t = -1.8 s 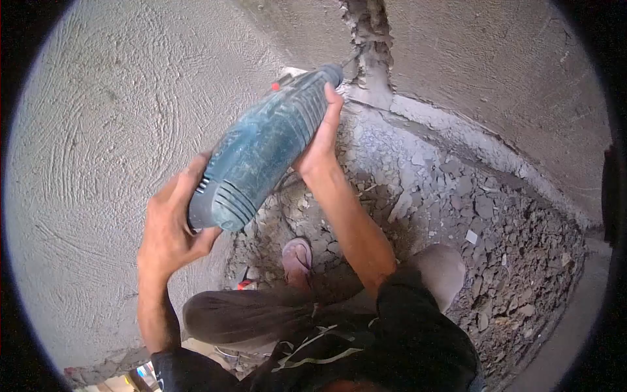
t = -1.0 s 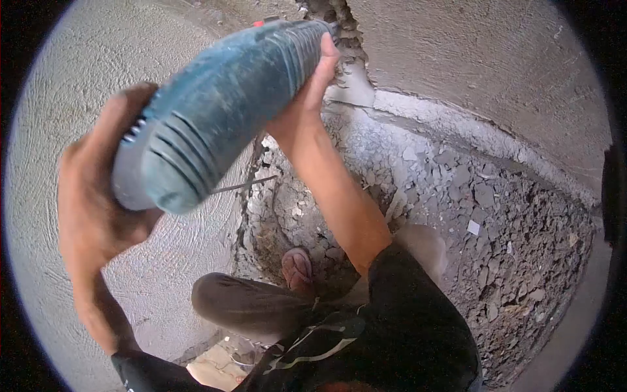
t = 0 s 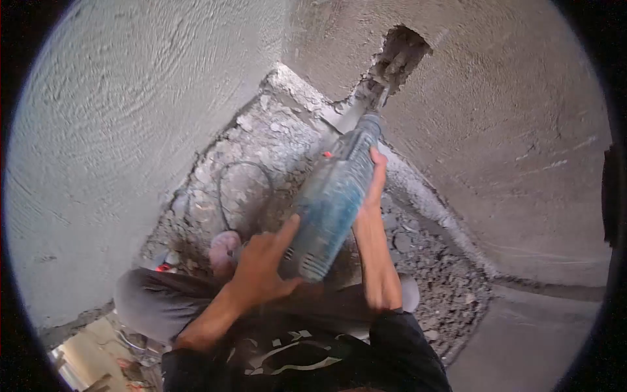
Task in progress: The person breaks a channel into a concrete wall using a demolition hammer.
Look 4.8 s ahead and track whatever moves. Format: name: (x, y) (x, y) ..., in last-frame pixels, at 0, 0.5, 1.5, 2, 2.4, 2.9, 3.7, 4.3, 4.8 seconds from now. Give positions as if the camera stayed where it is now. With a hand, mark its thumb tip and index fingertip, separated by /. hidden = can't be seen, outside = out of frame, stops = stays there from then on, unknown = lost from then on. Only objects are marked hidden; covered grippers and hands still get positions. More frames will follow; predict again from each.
blue corded demolition hammer: (335, 198) (390, 199) (360, 183) (300, 185) (326, 197) (303, 175) outside (499, 33) (469, 29)
left hand: (297, 276)/(292, 219) (380, 268)/(375, 226) (333, 248)/(319, 190) (276, 248)/(257, 208) (296, 277)/(276, 232) (237, 264)/(229, 202) unknown
right hand: (378, 146)/(345, 142) (415, 150)/(387, 146) (397, 118)/(366, 118) (329, 141)/(312, 145) (357, 156)/(333, 145) (357, 134)/(321, 116) (462, 37)/outside (507, 46)/(499, 37) (526, 4)/outside

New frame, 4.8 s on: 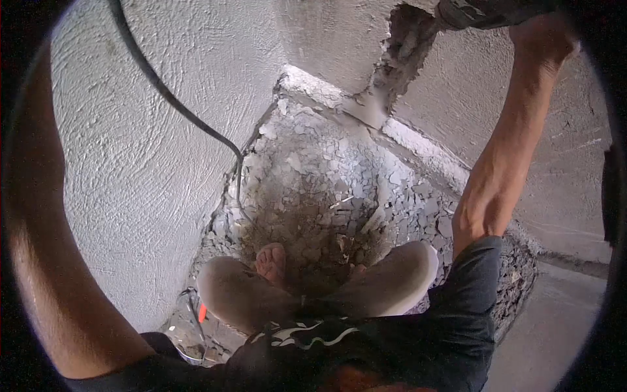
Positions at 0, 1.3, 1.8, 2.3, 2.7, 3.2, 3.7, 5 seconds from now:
blue corded demolition hammer: (490, 11) outside (462, 11) outside outside hidden hidden (374, 92)
left hand: (394, 83)/outside (382, 74)/outside (393, 60)/outside unknown

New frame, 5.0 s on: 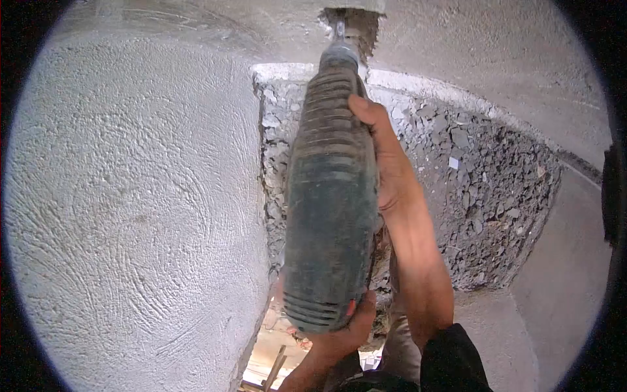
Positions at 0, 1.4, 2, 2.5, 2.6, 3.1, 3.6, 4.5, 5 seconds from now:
blue corded demolition hammer: (331, 196) (374, 86) (396, 238) (312, 224) (299, 203) (388, 106) (370, 90) (393, 164) (385, 61)
left hand: (366, 311)/(337, 282) (429, 257)/(328, 125) (409, 344)/(363, 297) (309, 345)/(239, 271) (298, 326)/(217, 239) (420, 283)/(336, 140) (395, 211)/(321, 88) (414, 316)/(327, 244) (478, 147)/(348, 79)
right hand: (353, 103)/(335, 100) (402, 29)/(334, 50) (400, 147)/(377, 164) (337, 70)/(309, 104) (326, 46)/(302, 81) (390, 27)/(341, 64) (377, 28)/(330, 72) (381, 49)/(352, 92) (367, 22)/(334, 56)

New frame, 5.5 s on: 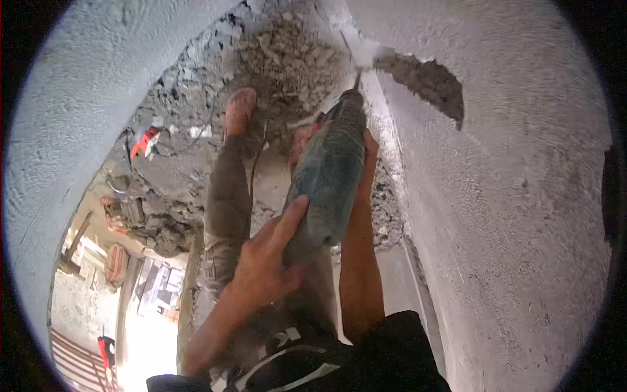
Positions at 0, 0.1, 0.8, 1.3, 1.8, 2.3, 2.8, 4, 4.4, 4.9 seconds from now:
blue corded demolition hammer: (328, 176) (334, 196) (415, 235) (365, 179) (381, 204) (373, 177) (358, 234) (322, 218) (337, 235) (338, 200)
left hand: (302, 262)/(301, 198) (299, 282)/(288, 222) (366, 319)/(391, 258) (330, 262)/(321, 192) (325, 302)/(327, 225) (332, 263)/(325, 181) (308, 310)/(297, 250) (290, 286)/(272, 227) (260, 307)/(301, 275) (250, 273)/(322, 207)
right hand: (374, 130)/(328, 124) (382, 148)/(333, 139) (467, 168)/(416, 138) (401, 146)/(370, 126) (432, 164)/(387, 133) (419, 131)/(379, 112) (421, 196)/(375, 161) (378, 177)/(341, 158) (412, 183)/(369, 158) (445, 143)/(410, 115)

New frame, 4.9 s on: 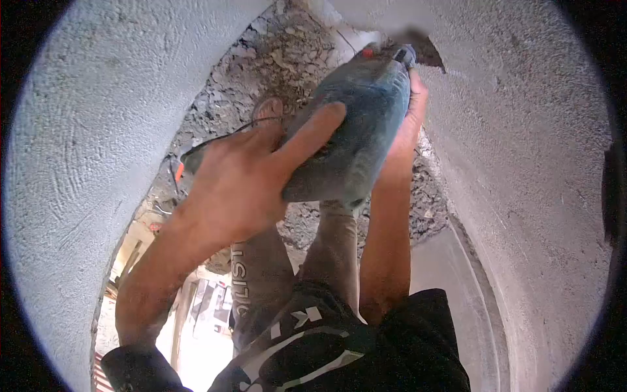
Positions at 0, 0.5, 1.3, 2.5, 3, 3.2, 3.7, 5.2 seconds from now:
blue corded demolition hammer: (348, 122) (365, 102) (358, 126) (359, 172) (381, 170) (367, 160) (360, 127) (344, 94)
left hand: (292, 190)/(329, 110) (315, 159)/(353, 97) (293, 195)/(324, 124) (323, 239)/(313, 197) (349, 231)/(352, 194) (334, 224)/(342, 187) (324, 189)/(337, 131) (286, 136)/(340, 91)
right hand: (420, 73)/(387, 62) (409, 66)/(380, 60) (404, 83)/(377, 74) (388, 126)/(365, 123) (403, 123)/(381, 124) (389, 118)/(368, 117) (393, 82)/(366, 78) (388, 61)/(356, 46)

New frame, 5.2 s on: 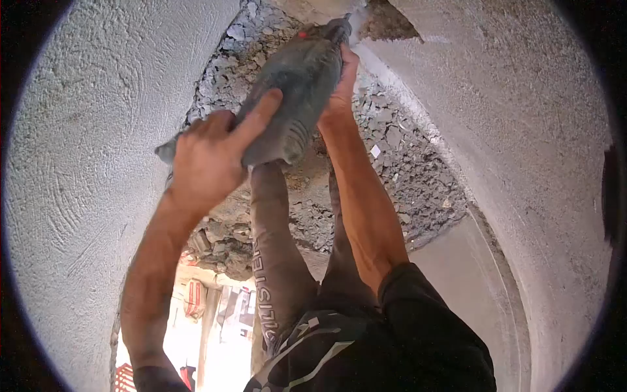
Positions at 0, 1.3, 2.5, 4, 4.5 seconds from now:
blue corded demolition hammer: (294, 93) (363, 129) (379, 126) (362, 123) (362, 107)
left hand: (235, 154)/(274, 93) (341, 196)/(383, 172) (389, 214)/(353, 146) (377, 203)/(329, 151) (383, 176)/(325, 128)
right hand: (347, 43)/(306, 34) (401, 95)/(353, 82) (381, 64)/(365, 77) (368, 79)/(352, 91) (358, 56)/(351, 66)

